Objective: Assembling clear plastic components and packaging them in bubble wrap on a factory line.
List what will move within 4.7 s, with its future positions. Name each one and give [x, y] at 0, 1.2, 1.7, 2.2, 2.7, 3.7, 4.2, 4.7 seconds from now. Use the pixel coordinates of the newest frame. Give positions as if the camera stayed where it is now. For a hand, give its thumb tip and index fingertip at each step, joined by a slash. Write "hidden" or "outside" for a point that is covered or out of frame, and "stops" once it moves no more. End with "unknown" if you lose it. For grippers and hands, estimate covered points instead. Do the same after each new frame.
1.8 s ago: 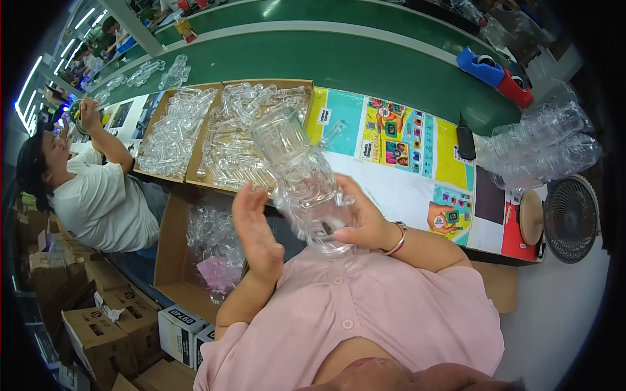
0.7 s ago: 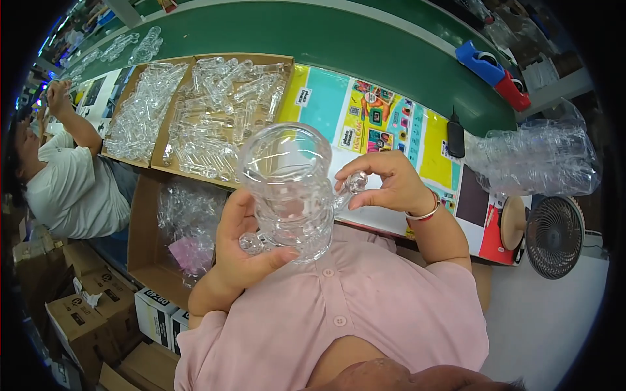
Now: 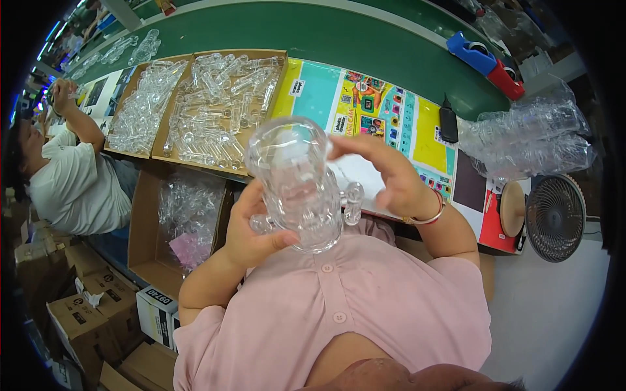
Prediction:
clear plastic nutcracker body: [297, 188] [287, 165] [295, 168] [291, 168] [330, 221] [355, 303] [365, 313] [345, 176]
small clear plastic arm: [353, 202] [344, 175] [350, 184] [328, 181] hidden hidden hidden [388, 204]
left hand: [297, 240]/[284, 172] [206, 173]/[274, 147] [229, 158]/[293, 145] [220, 174]/[290, 150] [295, 224]/[320, 191] [310, 317]/[362, 255] [329, 330]/[375, 265] [293, 125]/[353, 152]
right hand: [368, 205]/[331, 146] [354, 174]/[344, 149] [360, 175]/[353, 150] [356, 178]/[349, 153] [364, 244]/[313, 180] [361, 323]/[313, 289] [370, 333]/[323, 293] [369, 142]/[326, 157]

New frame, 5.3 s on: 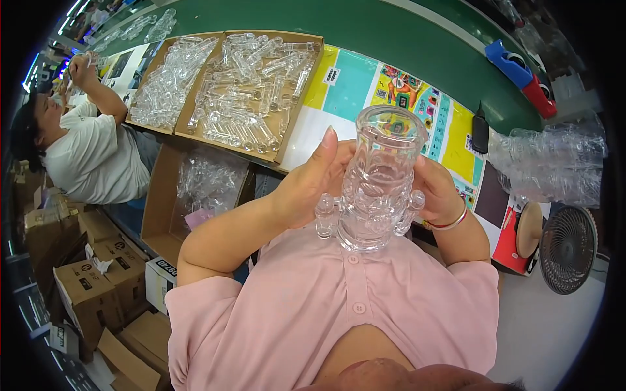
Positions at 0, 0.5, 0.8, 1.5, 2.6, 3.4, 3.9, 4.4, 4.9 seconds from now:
clear plastic nutcracker body: [379, 182] [348, 161] [346, 111] [372, 24] stops
small clear plastic arm: [410, 212] [388, 183] hidden hidden hidden hidden hidden hidden hidden
left hand: [330, 120]/[390, 151] [331, 150]/[350, 142] [306, 100]/[297, 73] [157, 162]/[173, 144] [186, 77]/[180, 81] [317, 123]/[325, 113] [426, 325]/[450, 332] [434, 310]/[456, 310] [447, 298]/[470, 292]
right hand: [415, 150]/[367, 149] [385, 174]/[370, 151] [383, 135]/[368, 128] [449, 107]/[457, 92] [471, 216]/[485, 209] [394, 320]/[409, 321] [349, 192]/[362, 175] [366, 207]/[374, 193] [398, 209]/[402, 197]

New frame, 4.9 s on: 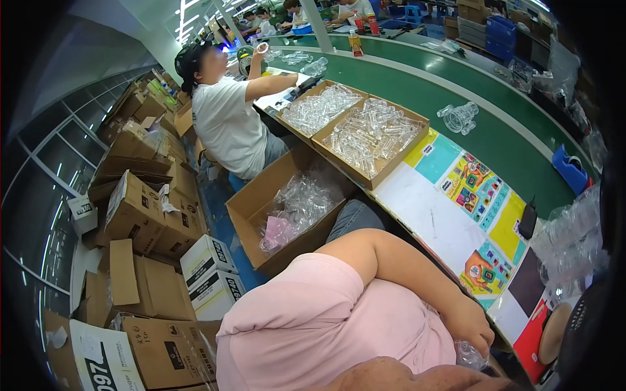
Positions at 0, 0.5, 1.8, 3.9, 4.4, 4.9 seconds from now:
clear plastic figure body: hidden hidden [448, 37] [490, 150] hidden hidden
clear plastic figure body: hidden hidden hidden [417, 26] [447, 123] hidden
clear plastic figure body: hidden [495, 306] [411, 88] hidden hidden hidden
clear plastic bag: hidden hidden [457, 25] [519, 206] hidden hidden
clear plastic bag: hidden hidden hidden [447, 59] [432, 113] [410, 173]
left hand: [455, 358]/[480, 357] [538, 239]/[540, 197] [437, 66]/[438, 31] [412, 32]/[405, 13] [448, 138]/[455, 121] [450, 145]/[461, 132]
right hand: [443, 285]/[450, 278] [477, 271]/[479, 268] [473, 48]/[483, 34] [540, 187]/[533, 174] [443, 140]/[454, 107] [439, 139]/[442, 108]

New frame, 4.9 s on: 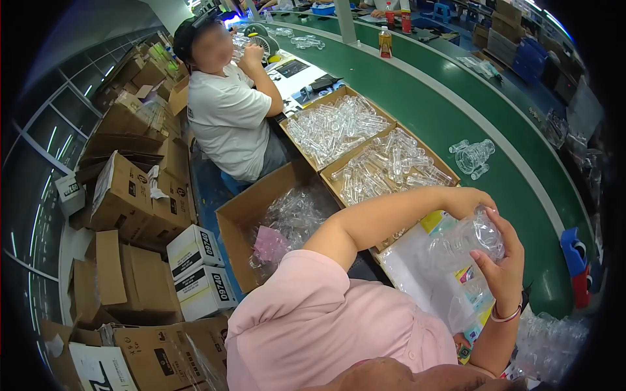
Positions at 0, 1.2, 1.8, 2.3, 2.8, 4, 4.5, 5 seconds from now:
clear plastic figure body: [471, 239] [468, 241] [473, 243] [471, 243] [468, 245] [475, 242] [562, 258] [497, 292]
clear plastic bag: [430, 283] [430, 283] [430, 283] [430, 283] [430, 283] [430, 283] [430, 283] [456, 242]
clear plastic bag: [460, 249] [466, 248] [471, 250] [472, 250] [535, 261] [471, 300] [522, 306] [480, 332]
left hand: [478, 228]/[493, 215] [440, 269]/[463, 219] [448, 267]/[464, 225] [444, 263]/[464, 216] [441, 265]/[460, 221] [437, 266]/[450, 232] [438, 266]/[462, 217] [449, 203]/[451, 200]
right hand: [474, 252]/[492, 213] [474, 250]/[487, 219] [488, 240]/[486, 227] [505, 232]/[504, 230] [594, 263]/[584, 250] [467, 266]/[493, 222] unknown

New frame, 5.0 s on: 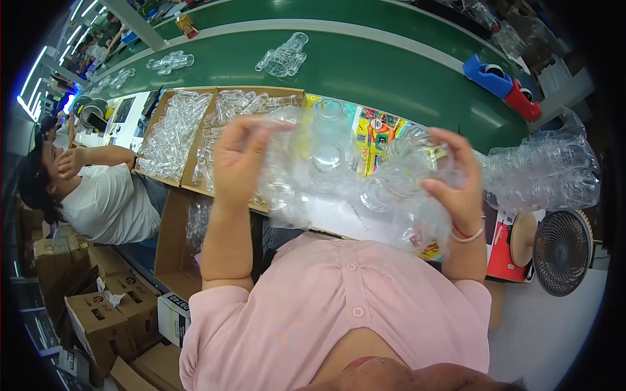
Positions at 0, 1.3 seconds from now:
clear plastic figure body: [406, 174] [382, 175]
clear plastic bag: [284, 171] [134, 221]
left hand: [265, 132]/[269, 125] [136, 227]/[130, 232]
right hand: [425, 182]/[438, 131] [474, 213]/[473, 193]

